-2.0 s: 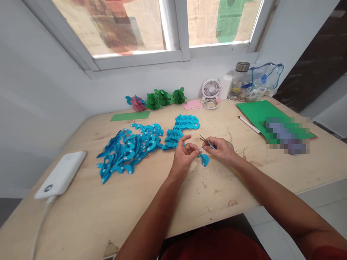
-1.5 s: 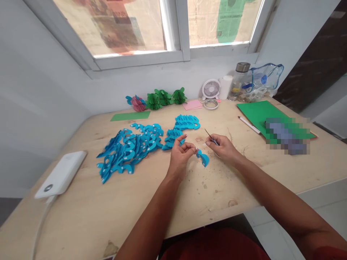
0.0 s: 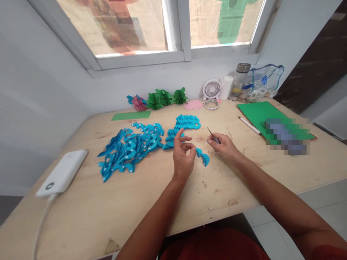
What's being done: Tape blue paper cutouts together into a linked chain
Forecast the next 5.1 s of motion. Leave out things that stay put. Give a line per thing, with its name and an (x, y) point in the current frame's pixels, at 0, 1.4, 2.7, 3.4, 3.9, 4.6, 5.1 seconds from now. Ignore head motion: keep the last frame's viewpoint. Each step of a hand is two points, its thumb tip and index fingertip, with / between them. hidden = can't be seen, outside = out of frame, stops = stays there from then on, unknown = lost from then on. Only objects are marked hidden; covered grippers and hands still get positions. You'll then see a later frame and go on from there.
small metal thread snips: (214, 136) (238, 154) stops
blue 3-shaped paper cutout: (203, 157) (204, 157) (204, 156) (198, 156) (201, 158) (202, 148) (200, 150)
left hand: (195, 148)/(184, 130) (200, 147)/(189, 134) (195, 148)/(189, 131) (191, 148)/(187, 132) (195, 150)/(191, 134) (203, 152)/(188, 131) (199, 152)/(187, 131)
right hand: (207, 141)/(209, 145) (204, 146)/(202, 146) (210, 137)/(211, 144) (204, 147)/(205, 154) (202, 149)/(205, 158) (204, 144)/(204, 150) (203, 144)/(203, 151)

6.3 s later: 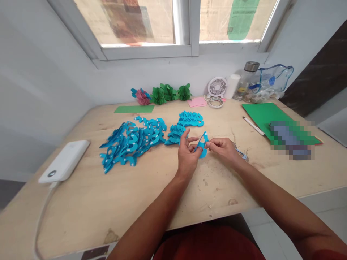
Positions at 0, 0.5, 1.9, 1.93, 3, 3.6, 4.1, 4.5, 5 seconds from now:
blue 3-shaped paper cutout: (203, 145) (203, 145) (199, 143) (199, 143) (201, 145) (202, 147) (193, 143) (113, 146) hidden
left hand: (203, 147)/(189, 130) (203, 146)/(189, 130) (201, 146)/(186, 131) (200, 146)/(186, 131) (201, 144)/(185, 128) (200, 147)/(187, 129) (191, 142)/(181, 126) (115, 141)/(93, 125) (164, 144)/(163, 128)
right hand: (206, 144)/(205, 150) (206, 144)/(206, 152) (205, 142)/(202, 148) (206, 142)/(202, 147) (208, 139)/(204, 150) (212, 137)/(203, 142) (212, 137)/(205, 137) (213, 136)/(207, 136) (214, 135)/(209, 134)

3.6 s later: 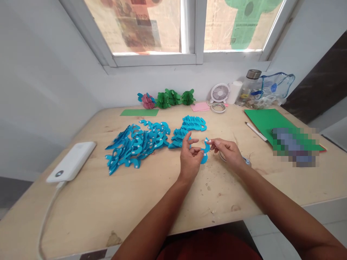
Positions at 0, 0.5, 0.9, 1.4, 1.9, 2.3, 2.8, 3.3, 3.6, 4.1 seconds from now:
blue 3-shaped paper cutout: (205, 151) (197, 147) (120, 148) hidden hidden hidden hidden hidden hidden hidden
blue 3-shaped paper cutout: hidden hidden hidden hidden hidden (199, 144) (207, 150) (203, 153) (201, 155) (201, 157)
left hand: (204, 151)/(191, 133) (195, 146)/(185, 130) (122, 144)/(103, 128) (168, 148)/(168, 132) (183, 151)/(193, 137) (197, 154)/(195, 134) (201, 150)/(187, 132) (199, 146)/(202, 144) (197, 146)/(200, 149) (199, 149)/(202, 153)
right hand: (215, 142)/(207, 147) (216, 141)/(208, 141) (216, 141)/(210, 140) (218, 140)/(212, 138) (216, 142)/(209, 139) (212, 144)/(205, 141) (212, 143)/(205, 147) (208, 149)/(202, 150) (206, 151)/(200, 153) (208, 151)/(206, 152)

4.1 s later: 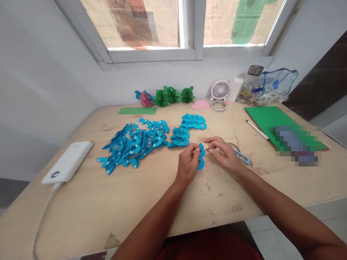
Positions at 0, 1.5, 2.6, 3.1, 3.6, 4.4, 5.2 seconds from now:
left hand: (199, 149)/(203, 153) (202, 153)/(205, 156) (204, 154)/(206, 158) (203, 155)/(205, 158) (203, 154)/(205, 156) (206, 153)/(206, 156) (201, 149)/(201, 149)

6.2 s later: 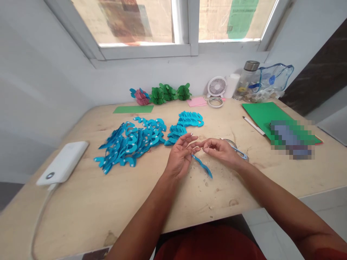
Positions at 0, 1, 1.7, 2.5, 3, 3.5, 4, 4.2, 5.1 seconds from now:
blue 3-shaped paper cutout: (202, 165) (205, 156) (208, 150) (208, 149) (207, 146) (207, 144) (203, 149) (202, 149) (200, 146)
left hand: (197, 148)/(191, 135) (193, 145)/(192, 139) (210, 160)/(214, 152) (212, 159)/(215, 156) (208, 153)/(204, 150) (204, 150)/(198, 144) (202, 149)/(195, 141) (201, 149)/(194, 141) (200, 148)/(190, 139)
right hand: (204, 150)/(206, 153) (204, 156)/(205, 158) (209, 148)/(210, 150) (211, 148)/(211, 151) (213, 145)/(212, 147) (207, 144)/(207, 145) (203, 149)/(204, 152) stops

